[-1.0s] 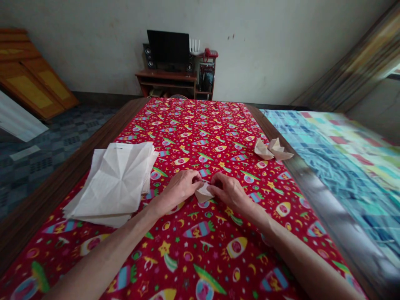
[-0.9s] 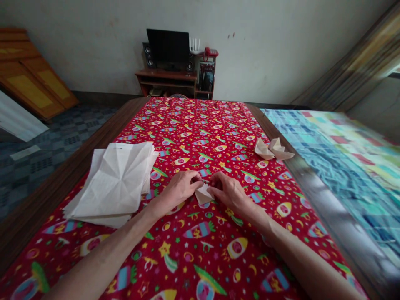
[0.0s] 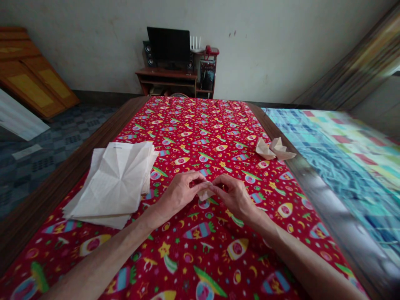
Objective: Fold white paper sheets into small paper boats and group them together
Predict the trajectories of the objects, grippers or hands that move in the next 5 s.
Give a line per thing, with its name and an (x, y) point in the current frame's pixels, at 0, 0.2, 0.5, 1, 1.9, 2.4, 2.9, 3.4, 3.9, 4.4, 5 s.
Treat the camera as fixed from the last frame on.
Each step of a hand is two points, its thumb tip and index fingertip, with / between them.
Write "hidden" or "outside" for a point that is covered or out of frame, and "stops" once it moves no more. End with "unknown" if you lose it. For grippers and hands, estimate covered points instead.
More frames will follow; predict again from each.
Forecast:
small folded paper boat: (205, 192) (206, 190) (209, 180) (207, 181) (207, 180) (208, 183) (208, 183) (206, 173) (204, 188) (209, 196) (211, 194)
left hand: (208, 184)/(207, 185) (209, 184)/(208, 185) (200, 172)/(197, 176) (189, 175)/(188, 181) (208, 200)/(215, 185) (195, 197)/(203, 186) (196, 182)/(201, 180) (199, 177)/(197, 166) (201, 184)/(204, 181) (204, 187)/(209, 180) (210, 188)/(213, 176)
right hand: (211, 186)/(212, 190) (212, 185)/(213, 190) (221, 175)/(220, 179) (226, 176)/(226, 182) (218, 195)/(208, 184) (223, 204)/(217, 188) (218, 186)/(219, 179) (218, 185)/(219, 190) (211, 189)/(213, 192) (212, 187)/(217, 194) (213, 187)/(218, 195)

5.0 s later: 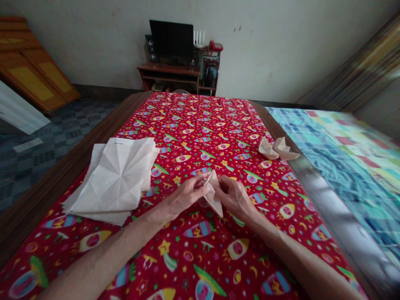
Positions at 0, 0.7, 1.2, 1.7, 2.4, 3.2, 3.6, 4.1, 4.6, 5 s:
small folded paper boat: (212, 193) (213, 191) (280, 144) (273, 147) stops
left hand: (211, 187)/(215, 175) (212, 181)/(210, 173) (206, 183)/(210, 179) (204, 184)/(210, 182) (205, 185)/(212, 183) (205, 185)/(212, 183) (247, 152)/(256, 145) (256, 148)/(266, 142) (251, 151)/(261, 143) (238, 165)/(251, 154)
right hand: (214, 186)/(219, 194) (216, 191)/(210, 191) (283, 139)/(280, 140) (279, 143)/(275, 144) (282, 141)/(279, 142) (279, 147)/(275, 145) (279, 147)/(274, 145) (273, 149)/(268, 148) (265, 151)/(266, 150) (270, 147)/(269, 152)

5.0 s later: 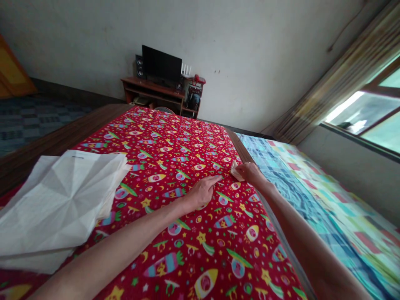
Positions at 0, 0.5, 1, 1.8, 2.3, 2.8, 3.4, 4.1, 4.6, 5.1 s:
small folded paper boat: (240, 170) (250, 173) stops
creased white paper sheet: (68, 198) (68, 198) (78, 192) (77, 197) (87, 185) (177, 205) (180, 217) (182, 211) stops
left hand: (212, 186)/(223, 176) (175, 210)/(192, 200) (75, 232)/(92, 207) (54, 235)/(69, 215) (69, 223)/(93, 209) (183, 239)/(182, 236) (156, 228)/(169, 218) (159, 226)/(158, 234) (161, 214)/(153, 226) (161, 211)/(153, 221)
right hand: (239, 169)/(239, 174) (251, 161)/(249, 162) (211, 215)/(217, 223) (211, 215)/(217, 222) (212, 214)/(217, 222) (201, 226)/(192, 214) (206, 230)/(195, 231) (202, 222)/(206, 234) (200, 214)/(206, 226) (200, 212)/(206, 224)

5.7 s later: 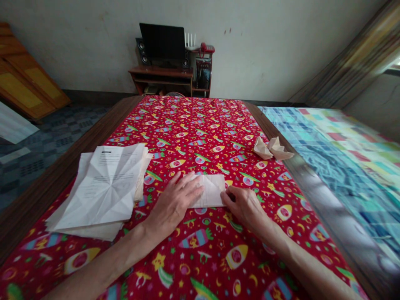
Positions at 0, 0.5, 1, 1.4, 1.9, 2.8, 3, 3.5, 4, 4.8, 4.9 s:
creased white paper sheet: (205, 191) (204, 190) (204, 190) (204, 191) (204, 191) (205, 190) (205, 188) (199, 196) (205, 202) (206, 193) (206, 193)
left hand: (192, 197)/(204, 190) (209, 212)/(216, 197) (209, 217)/(217, 199) (203, 220)/(214, 205) (191, 220)/(199, 209) (186, 204)/(190, 204) (192, 207)/(200, 189) (185, 195)/(198, 185) (193, 216)/(198, 215) (189, 195)/(192, 177) (189, 195)/(192, 174)
right hand: (224, 194)/(229, 204) (225, 195)/(229, 204) (215, 225)/(209, 201) (221, 240)/(219, 206) (217, 209)/(213, 205) (197, 217)/(194, 207) (203, 211)/(193, 199) (211, 208)/(202, 204) (224, 215)/(214, 211) (220, 196)/(223, 205) (219, 194)/(223, 204)

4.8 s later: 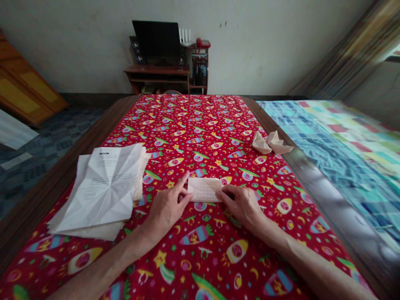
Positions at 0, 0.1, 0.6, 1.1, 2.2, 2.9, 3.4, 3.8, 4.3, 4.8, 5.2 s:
left hand: (188, 193)/(191, 175) (189, 193)/(190, 172) (191, 192)/(196, 185) (201, 207)/(214, 196) (189, 214)/(200, 201) (190, 191)/(196, 182) (190, 196)/(194, 174) (186, 195)/(198, 177) (198, 211)/(209, 202) (193, 207)/(204, 201) (192, 209)/(201, 201)
right hand: (219, 193)/(223, 201) (219, 191)/(223, 200) (218, 190)/(224, 200) (218, 191)/(223, 196) (213, 221)/(211, 193) (215, 198)/(221, 187) (219, 196)/(221, 202) (222, 197)/(215, 196) (214, 209)/(212, 210) (225, 196)/(211, 187) (223, 207)/(209, 198)

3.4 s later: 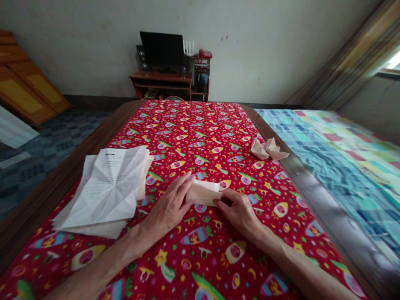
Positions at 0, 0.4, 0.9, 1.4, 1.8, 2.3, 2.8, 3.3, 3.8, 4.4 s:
creased white paper sheet: (204, 193) (206, 184) (204, 191) (202, 193) (202, 194) (200, 192) (200, 187) stops
left hand: (191, 197)/(196, 176) (188, 195)/(200, 177) (198, 212)/(209, 203) (194, 208)/(204, 203) (192, 210)/(202, 203) (200, 213)/(200, 217) (189, 209)/(194, 209) (192, 201)/(189, 207) (189, 199)/(187, 205) (189, 198)/(187, 205)
right hand: (218, 199)/(221, 204) (222, 198)/(215, 197) (214, 210)/(212, 211) (224, 199)/(211, 189) (222, 209)/(209, 200) (220, 205)/(214, 201) (212, 212)/(208, 205) (211, 199)/(212, 202) (216, 215)/(206, 204) (216, 213)/(208, 201)

